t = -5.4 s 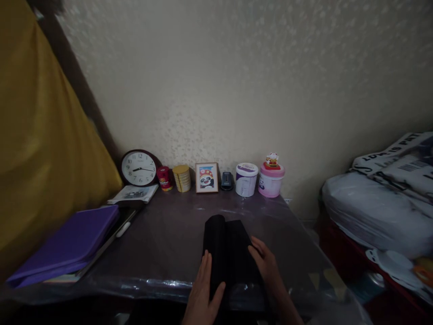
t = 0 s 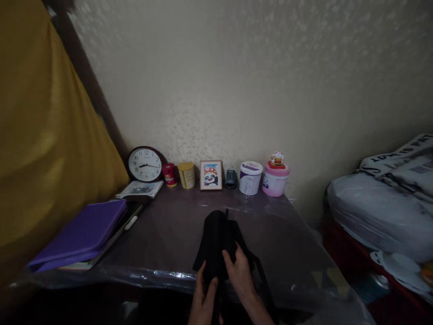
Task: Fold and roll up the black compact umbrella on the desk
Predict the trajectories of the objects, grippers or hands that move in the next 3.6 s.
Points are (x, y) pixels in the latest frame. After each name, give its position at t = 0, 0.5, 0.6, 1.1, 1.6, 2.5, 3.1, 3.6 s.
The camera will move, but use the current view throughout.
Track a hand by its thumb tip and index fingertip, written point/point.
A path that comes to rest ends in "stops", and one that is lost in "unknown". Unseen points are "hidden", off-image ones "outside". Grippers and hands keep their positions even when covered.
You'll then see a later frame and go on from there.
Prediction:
left hand: (217, 274)/(206, 262) (210, 276)/(205, 263) (216, 285)/(214, 269) (214, 289)/(193, 263) (214, 283)/(202, 260) (217, 281)/(201, 260) (216, 276)/(199, 264) (219, 277)/(199, 264)
right hand: (226, 249)/(227, 237) (214, 256)/(209, 244) (212, 260)/(204, 250) (205, 267)/(199, 270) (216, 264)/(208, 263) (216, 212)/(213, 209) (246, 238)/(243, 236) (246, 237)/(243, 233)

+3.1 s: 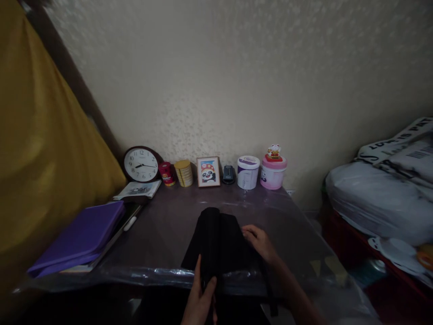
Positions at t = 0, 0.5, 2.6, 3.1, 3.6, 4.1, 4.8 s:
black compact umbrella: (212, 246) (212, 246) (215, 244) (220, 244) (223, 248) (222, 248) (226, 248)
right hand: (244, 232)/(241, 231) (245, 232)/(241, 228) (209, 224)/(217, 213) (216, 224)/(227, 216) (220, 228)/(234, 220) (217, 231)/(234, 219) (226, 228)/(234, 219)

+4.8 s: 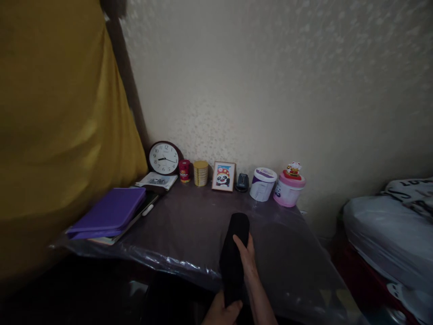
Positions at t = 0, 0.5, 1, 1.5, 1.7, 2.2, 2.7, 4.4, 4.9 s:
left hand: (241, 299)/(237, 294) (242, 294)/(237, 286) (240, 303)/(229, 280) (244, 300)/(242, 299) (239, 303)/(235, 282) (237, 307)/(224, 280) (218, 272)/(215, 259) unknown

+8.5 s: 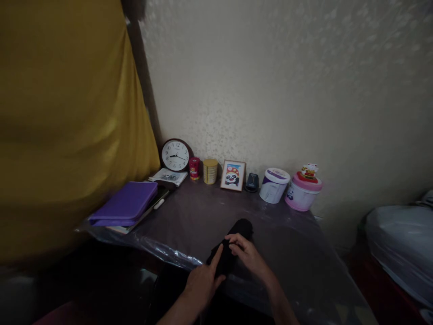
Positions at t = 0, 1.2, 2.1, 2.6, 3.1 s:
black compact umbrella: (227, 250) (228, 252) (226, 251) (229, 248) (232, 241)
left hand: (220, 278)/(220, 246) (212, 283)/(218, 251) (205, 290)/(216, 255) (207, 280)/(216, 251) (215, 268)/(218, 239)
right hand: (232, 245)/(230, 247) (234, 234)/(229, 237) (231, 237)/(223, 233) (230, 236)/(223, 235) (264, 246)/(260, 243)

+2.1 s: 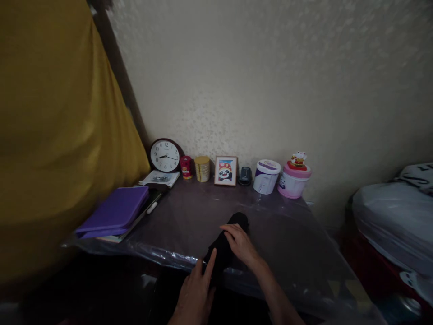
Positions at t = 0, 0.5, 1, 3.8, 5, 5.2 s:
black compact umbrella: (223, 246) (226, 243) (228, 235) (220, 223) (237, 239) (239, 241)
left hand: (205, 287)/(213, 251) (207, 277)/(214, 247) (214, 264)/(214, 236) (219, 251)/(215, 264) (224, 274)/(220, 246) (221, 275)/(219, 245)
right hand: (226, 232)/(219, 228) (226, 231)/(219, 231) (260, 236)/(256, 234) unknown

